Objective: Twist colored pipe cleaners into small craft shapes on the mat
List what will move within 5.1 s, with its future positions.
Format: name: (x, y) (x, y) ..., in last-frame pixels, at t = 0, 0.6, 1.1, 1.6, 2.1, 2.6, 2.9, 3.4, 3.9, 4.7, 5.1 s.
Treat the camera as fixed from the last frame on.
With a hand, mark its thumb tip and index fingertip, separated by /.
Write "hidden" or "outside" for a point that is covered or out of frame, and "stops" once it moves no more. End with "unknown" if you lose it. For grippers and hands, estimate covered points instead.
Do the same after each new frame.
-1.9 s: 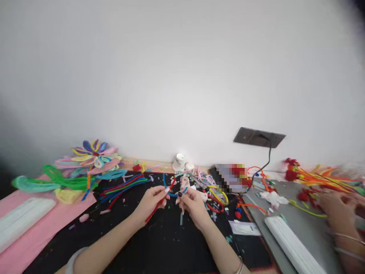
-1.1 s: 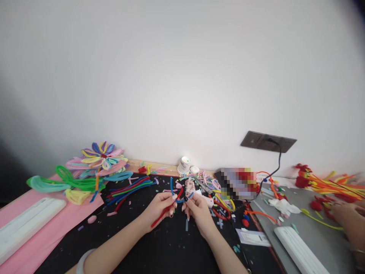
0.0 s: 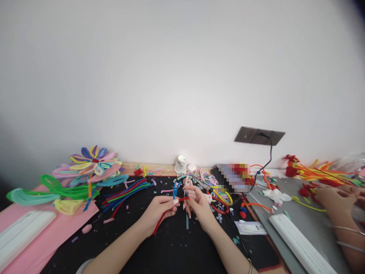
twisted red and blue pipe cleaners: (176, 201) (179, 206) (174, 202) (174, 204) (182, 212) (181, 209) (179, 204) (179, 204) (179, 206) (179, 209) (181, 208)
left hand: (178, 201)/(180, 200) (183, 206)/(183, 208) (179, 202)/(177, 202) (178, 201)/(173, 194) (184, 214)/(180, 214) (182, 206)/(177, 214) (179, 202)/(176, 209) (180, 205)/(178, 208) (181, 207)/(179, 207) (182, 211)/(177, 215) (183, 208)/(179, 215)
right hand: (187, 197)/(186, 190) (183, 201)/(186, 208) (186, 198)/(188, 209) (184, 198)/(187, 208) (181, 205)/(182, 202) (184, 201)/(186, 206) (184, 200)/(184, 200) (182, 202)/(184, 208) (182, 202)/(184, 213) (180, 207)/(180, 202) (182, 203)/(185, 208)

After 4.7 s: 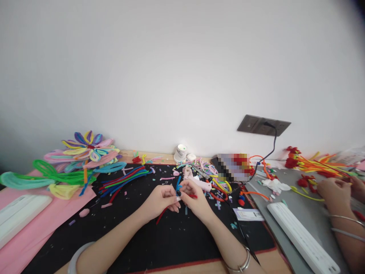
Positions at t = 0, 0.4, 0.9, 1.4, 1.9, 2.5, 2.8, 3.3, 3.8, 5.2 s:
left hand: (182, 198)/(176, 201) (182, 194)/(179, 201) (181, 191)/(179, 197) (179, 190)/(178, 197) (180, 191)/(179, 197) (181, 196)/(180, 199) (180, 195)/(177, 201) (180, 194)/(178, 191) (175, 193)/(173, 191) (176, 190)/(176, 195)
right hand: (179, 193)/(180, 189) (182, 190)/(185, 195) (182, 188)/(185, 190) (181, 190)/(183, 189) (181, 191)/(183, 191) (183, 189)/(184, 192) (184, 190)/(187, 195) (187, 188)/(186, 186) (183, 190)/(183, 196) (186, 184)/(187, 190)

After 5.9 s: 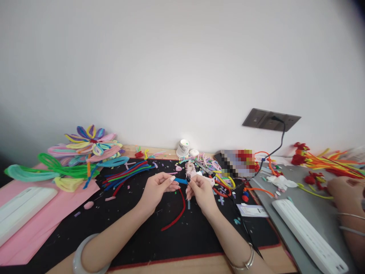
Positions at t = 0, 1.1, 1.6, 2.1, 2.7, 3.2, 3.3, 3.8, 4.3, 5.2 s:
left hand: (176, 177)/(175, 179) (176, 178)/(176, 182) (175, 175)/(179, 181) (170, 172)/(172, 176) (176, 184)/(181, 186) (174, 185)/(183, 180) (175, 186)/(183, 180) (175, 189)/(184, 188) (181, 195)/(184, 195) (182, 194)/(176, 204)
right hand: (188, 179)/(190, 185) (183, 187)/(183, 199) (184, 185)/(179, 197) (183, 192)/(181, 193) (182, 185)/(185, 181) (184, 186)/(190, 183) (183, 187)/(189, 183) (184, 188)/(184, 179) (187, 180)/(183, 183) (193, 176)/(190, 178)

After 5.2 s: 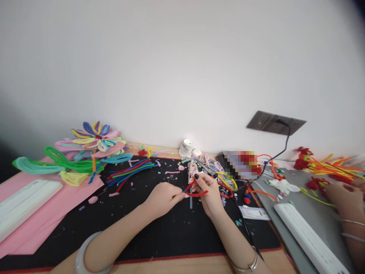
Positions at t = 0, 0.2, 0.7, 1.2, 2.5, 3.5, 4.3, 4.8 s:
left hand: (185, 193)/(178, 203) (185, 192)/(177, 203) (182, 191)/(177, 199) (185, 193)/(183, 199) (186, 191)/(183, 199) (185, 184)/(190, 196) (188, 185)/(188, 198) (190, 203)/(178, 218)
right hand: (196, 176)/(193, 177) (196, 176)/(193, 178) (194, 178)/(191, 179) (191, 181)/(192, 183) (191, 180)/(188, 187) (198, 176)/(197, 180) (200, 176)/(198, 181) (193, 183)/(190, 189)

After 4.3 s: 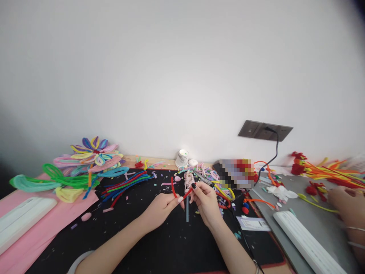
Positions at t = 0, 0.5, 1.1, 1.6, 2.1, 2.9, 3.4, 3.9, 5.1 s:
twisted red and blue pipe cleaners: (180, 197) (180, 208) (181, 213) (181, 211) (181, 208) (178, 191) (179, 195) (177, 193) (177, 197)
left hand: (181, 196)/(182, 210) (184, 214)/(172, 232) (186, 219)/(171, 237) (184, 217)/(172, 234) (184, 213)/(172, 231) (175, 189)/(173, 203) (177, 197)/(179, 210) (175, 190)/(172, 203) (178, 195)/(177, 206)
right hand: (193, 185)/(191, 190) (186, 193)/(184, 200) (181, 199)/(177, 203) (182, 197)/(180, 199) (184, 196)/(182, 192) (191, 185)/(193, 191) (191, 186)/(195, 190) (188, 188)/(192, 194) (183, 197)/(183, 189)

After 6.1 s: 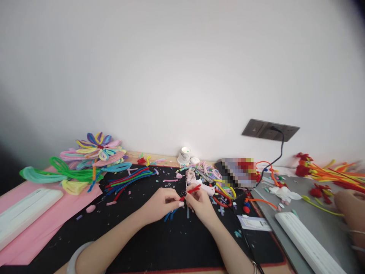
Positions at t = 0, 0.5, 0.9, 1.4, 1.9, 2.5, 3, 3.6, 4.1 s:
twisted red and blue pipe cleaners: (182, 200) (182, 203) (182, 203) (181, 204) (178, 204) (179, 196) stops
left hand: (183, 203)/(178, 211) (185, 205)/(183, 213) (185, 207)/(183, 208) (185, 207)/(181, 210) (184, 206)/(177, 214) (182, 190)/(176, 206) (181, 191)/(179, 199) (180, 191)/(178, 199) (178, 188)/(180, 198)
right hand: (185, 194)/(187, 196) (185, 193)/(187, 194) (182, 196)/(184, 195) (180, 198)/(182, 199) (181, 197)/(180, 203) (187, 189)/(189, 195) unknown

